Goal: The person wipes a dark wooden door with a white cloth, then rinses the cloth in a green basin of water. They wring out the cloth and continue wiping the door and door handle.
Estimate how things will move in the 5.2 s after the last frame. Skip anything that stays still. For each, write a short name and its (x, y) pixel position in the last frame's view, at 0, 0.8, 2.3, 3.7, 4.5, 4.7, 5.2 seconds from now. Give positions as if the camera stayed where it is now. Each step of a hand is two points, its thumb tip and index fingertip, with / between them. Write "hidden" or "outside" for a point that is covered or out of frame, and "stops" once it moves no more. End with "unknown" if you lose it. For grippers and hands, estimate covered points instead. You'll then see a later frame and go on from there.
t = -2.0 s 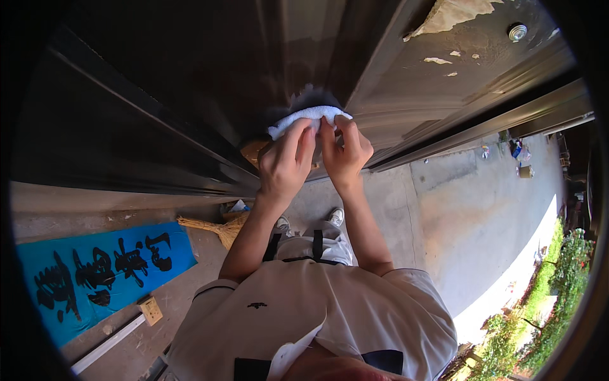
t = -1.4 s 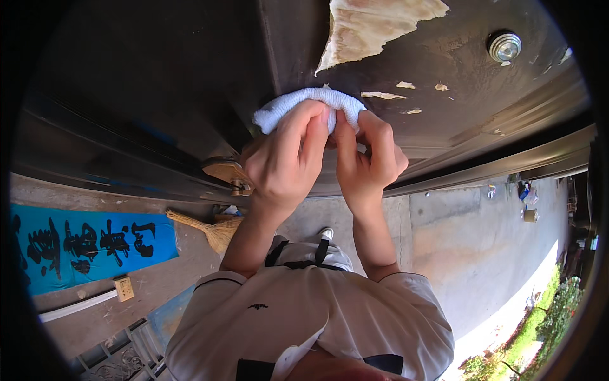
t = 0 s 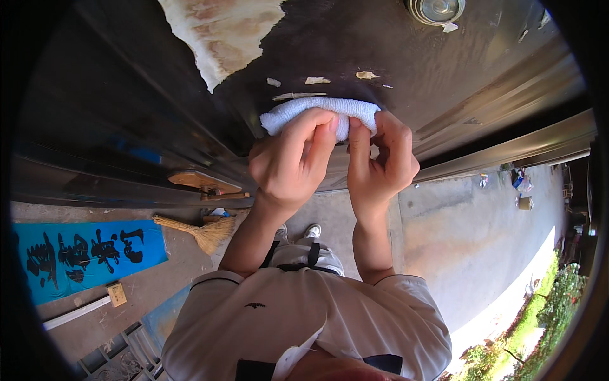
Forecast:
white cloth: (321, 110) (313, 139) (388, 90) (422, 121) (476, 109) (483, 105) (487, 102)
left hand: (330, 119)/(323, 112) (319, 156)/(318, 149) (392, 93)/(380, 111) (427, 127)/(418, 135) (484, 124)/(478, 124) (494, 120)/(489, 122) (498, 115)/(490, 123)
right hand: (350, 118)/(369, 117) (333, 145)/(346, 142) (408, 99)/(432, 98) (435, 127)/(448, 128) (490, 123)/(495, 123) (483, 123)/(495, 126) (488, 122)/(498, 124)

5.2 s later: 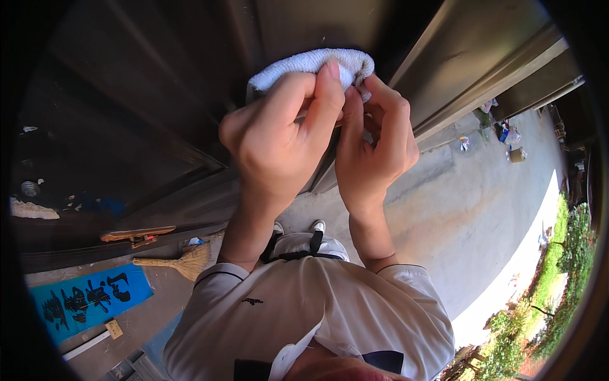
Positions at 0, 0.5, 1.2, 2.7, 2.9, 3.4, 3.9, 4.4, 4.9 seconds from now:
white cloth: (312, 66) (308, 138) (289, 156) (354, 131) (379, 86) (386, 88) (386, 117) (374, 141) (373, 134)
left hand: (334, 76)/(322, 98) (311, 141)/(306, 151) (282, 159)/(277, 174) (350, 131)/(339, 146) (375, 85)/(361, 109) (401, 97)/(381, 111) (394, 121)/(375, 136) (380, 141)/(368, 153) (372, 134)/(358, 150)
right hand: (345, 92)/(360, 87) (329, 143)/(336, 140) (306, 157)/(315, 150) (368, 144)/(382, 140) (405, 108)/(425, 105) (423, 105)/(439, 101) (408, 127)/(424, 125) (389, 148)/(406, 142) (394, 140)/(409, 137)

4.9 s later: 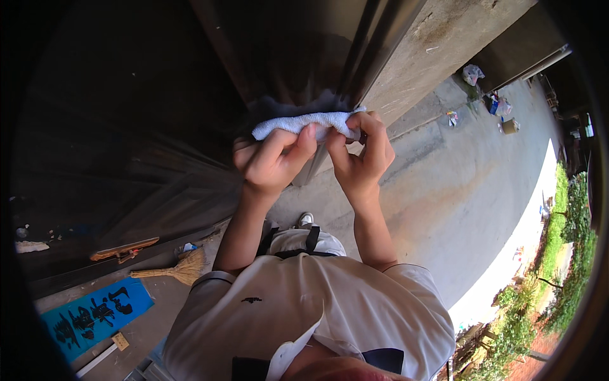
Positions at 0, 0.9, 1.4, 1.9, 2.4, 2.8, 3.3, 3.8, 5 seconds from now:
white cloth: (308, 123) (295, 149) (281, 138) (242, 132) (245, 126) (237, 126) (214, 153) (216, 164) (192, 181)
left hand: (305, 124)/(294, 143) (289, 148)/(284, 162) (274, 139)/(268, 155) (240, 140)/(240, 153) (248, 132)/(245, 142) (243, 134)/(241, 146) (213, 157)/(214, 169) (215, 168)/(214, 181) (192, 185)/(190, 197)
right hand: (338, 125)/(351, 119) (307, 153)/(316, 145) (300, 144)/(309, 136) (256, 140)/(263, 128) (267, 145)/(270, 122) (258, 142)/(265, 113) (226, 159)/(230, 146) (228, 169)/(229, 160) (200, 185)/(202, 179)

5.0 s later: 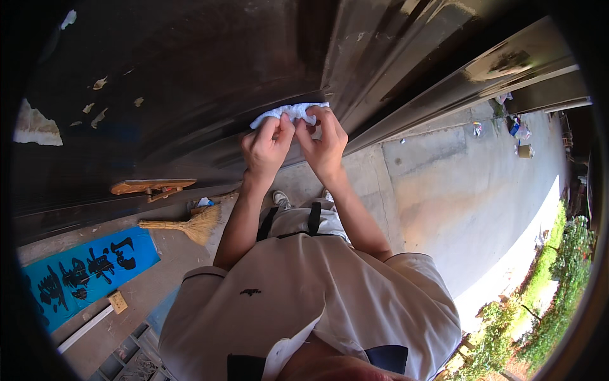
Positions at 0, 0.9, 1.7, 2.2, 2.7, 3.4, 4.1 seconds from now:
white cloth: (290, 112) (346, 106) (183, 142) (136, 149) (135, 139) (141, 151) (181, 158)
left hand: (287, 117)/(281, 130) (353, 109)/(346, 117) (182, 146)/(184, 155) (136, 151)/(143, 165) (132, 147)/(141, 158) (145, 154)/(145, 167) (181, 162)/(180, 170)
right hand: (300, 118)/(309, 111) (355, 111)/(365, 105) (194, 146)/(196, 137) (148, 154)/(147, 147) (151, 142)/(145, 132) (152, 151)/(144, 143) (191, 167)/(188, 159)

